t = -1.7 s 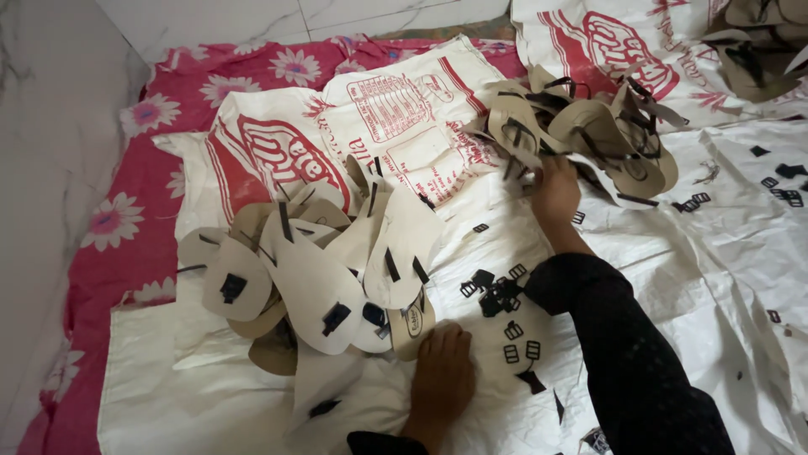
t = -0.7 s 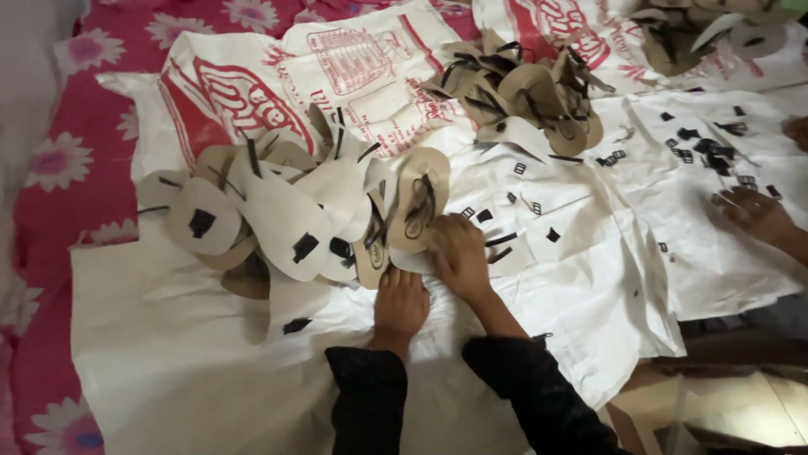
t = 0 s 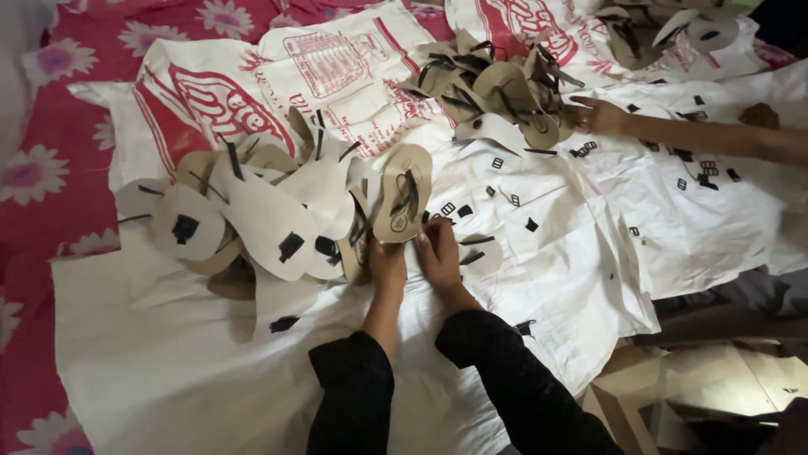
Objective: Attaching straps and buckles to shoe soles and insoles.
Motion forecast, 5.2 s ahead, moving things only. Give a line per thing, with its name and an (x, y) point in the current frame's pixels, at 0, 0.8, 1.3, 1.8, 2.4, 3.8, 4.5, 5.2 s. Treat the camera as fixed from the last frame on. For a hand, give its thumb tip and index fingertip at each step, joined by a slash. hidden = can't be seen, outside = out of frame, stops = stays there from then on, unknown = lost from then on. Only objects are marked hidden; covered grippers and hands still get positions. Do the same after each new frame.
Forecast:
tan insole with black straps and white underside: (467, 255) (467, 255) (467, 255) (467, 255) (450, 239) (434, 234) (407, 242) (423, 254)
left hand: (401, 236)/(394, 229) (412, 256)/(410, 240) (410, 264)/(414, 260) (383, 260)/(395, 247) (413, 262)/(414, 249) (409, 253)/(398, 227) (408, 260)/(392, 235) (402, 254)/(399, 239)
right hand: (420, 234)/(427, 226) (426, 239)/(424, 222) (422, 239)/(421, 221) (420, 239)/(417, 230) (430, 234)/(425, 220) (383, 240)/(381, 210) (362, 232)/(356, 216) (400, 219)/(394, 201)

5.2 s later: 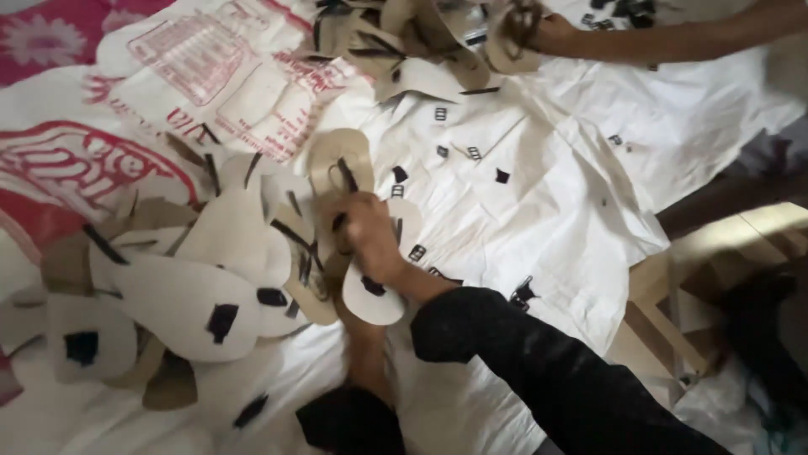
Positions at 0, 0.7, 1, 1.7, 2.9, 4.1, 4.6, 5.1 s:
tan insole with black straps and white underside: (342, 181) (346, 149) (344, 159) (353, 177) stops
tan insole with black straps and white underside: (381, 268) (382, 241) (381, 245) (368, 258) (387, 252) (234, 229) (114, 311) (114, 311)
left hand: (362, 251)/(354, 233) (374, 251)/(365, 240) (354, 263)/(340, 241) (342, 277)/(324, 257) (351, 370)/(329, 343) (262, 246)/(247, 230) (361, 355)/(351, 336) (361, 364)/(358, 357)
right hand: (341, 226)/(327, 202) (323, 203)/(321, 192) (302, 243)/(293, 213) (395, 296)/(375, 274) (492, 332)/(523, 275) (528, 330)/(536, 318) (531, 327)/(527, 317) (468, 271)/(474, 246)

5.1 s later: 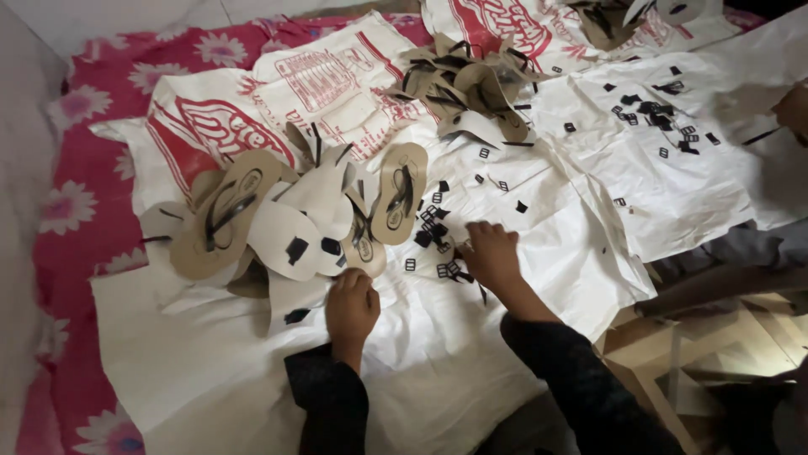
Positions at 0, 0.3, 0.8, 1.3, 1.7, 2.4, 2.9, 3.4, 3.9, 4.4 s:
tan insole with black straps and white underside: (399, 193) (403, 187) (396, 198) (377, 286) (377, 281) (394, 236) (439, 288) (433, 303) (421, 320) (422, 313)
left hand: (370, 289)/(369, 283) (377, 284)/(373, 278) (374, 281)/(372, 276) (385, 277)/(379, 260) (386, 285)/(376, 263) (388, 253)/(385, 253) (434, 291)/(433, 263) (424, 313)/(428, 303) (415, 323)/(416, 317) (426, 316)/(425, 312)
right hand: (462, 248)/(469, 231) (401, 248)/(391, 218) (447, 209)/(441, 199) (432, 295)/(423, 290) (412, 289)/(423, 269) (424, 266)/(424, 245) (458, 237)/(453, 263) (457, 233)/(428, 252) (439, 264)/(406, 277) (464, 247)/(436, 251)

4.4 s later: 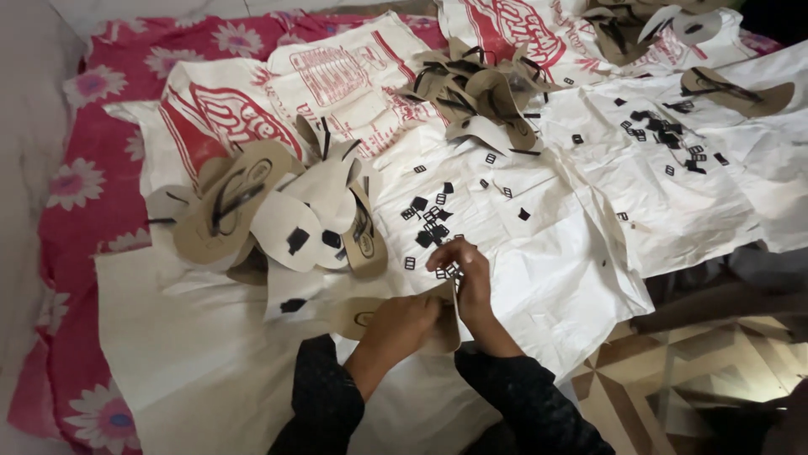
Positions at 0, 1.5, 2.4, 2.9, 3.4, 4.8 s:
tan insole with black straps and white underside: (427, 318) (226, 195) stops
tan insole with black straps and white underside: (501, 107) (501, 107) (500, 112) (509, 96) (405, 305) (415, 282)
left hand: (431, 319)/(430, 314) (391, 290)/(388, 264) (394, 287)/(394, 261) (395, 288)/(395, 264) (374, 260)/(382, 269) (382, 279)/(402, 267)
right hand: (474, 252)/(446, 254) (513, 194)/(519, 180) (525, 150)/(534, 143) (525, 128)/(525, 133) (422, 388)/(424, 386) (438, 279)/(427, 257)

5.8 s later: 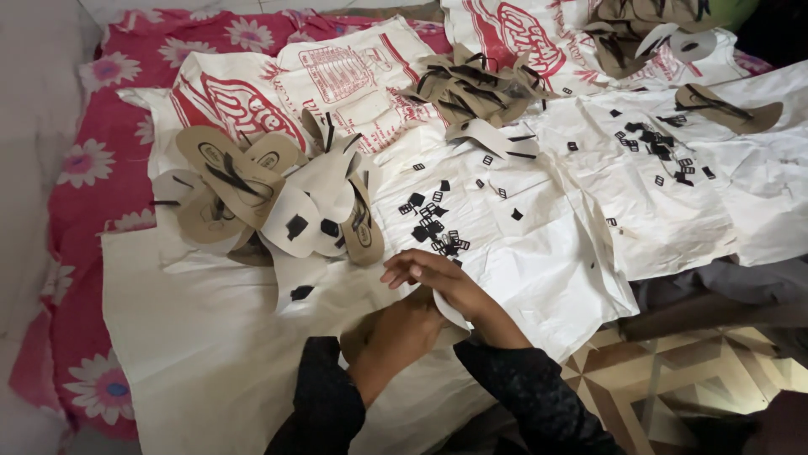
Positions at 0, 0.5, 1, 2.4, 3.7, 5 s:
tan insole with black straps and white underside: (423, 310) (418, 315) (417, 279) (398, 289) (413, 297) (431, 258)
left hand: (442, 320)/(441, 310) (431, 321)/(433, 314) (409, 285)/(416, 272) (415, 296)/(407, 286) (410, 297)/(416, 289) (440, 304)/(422, 241)
right hand: (413, 269)/(389, 266) (419, 303)/(394, 291) (465, 242)/(458, 234) (424, 293)/(423, 278) (430, 301)/(434, 283) (422, 284)/(414, 273)

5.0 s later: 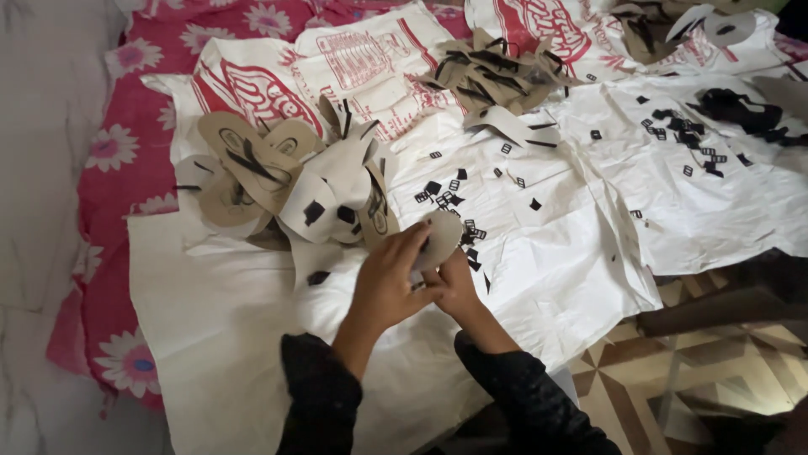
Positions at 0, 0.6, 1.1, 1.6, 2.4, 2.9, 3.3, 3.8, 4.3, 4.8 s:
tan insole with black straps and white underside: (436, 244) (427, 249) (430, 244) (425, 260) (424, 250) (419, 247) (420, 249) (420, 254) (430, 263) (424, 255)
left hand: (445, 290)/(426, 226) (419, 251)/(425, 237) (421, 242)/(424, 240) (412, 244)/(428, 243) (403, 244)/(411, 237) (381, 241)/(410, 230) (389, 244)/(392, 236) (401, 255)/(410, 249) (414, 260)/(421, 248) (403, 253)/(415, 245)

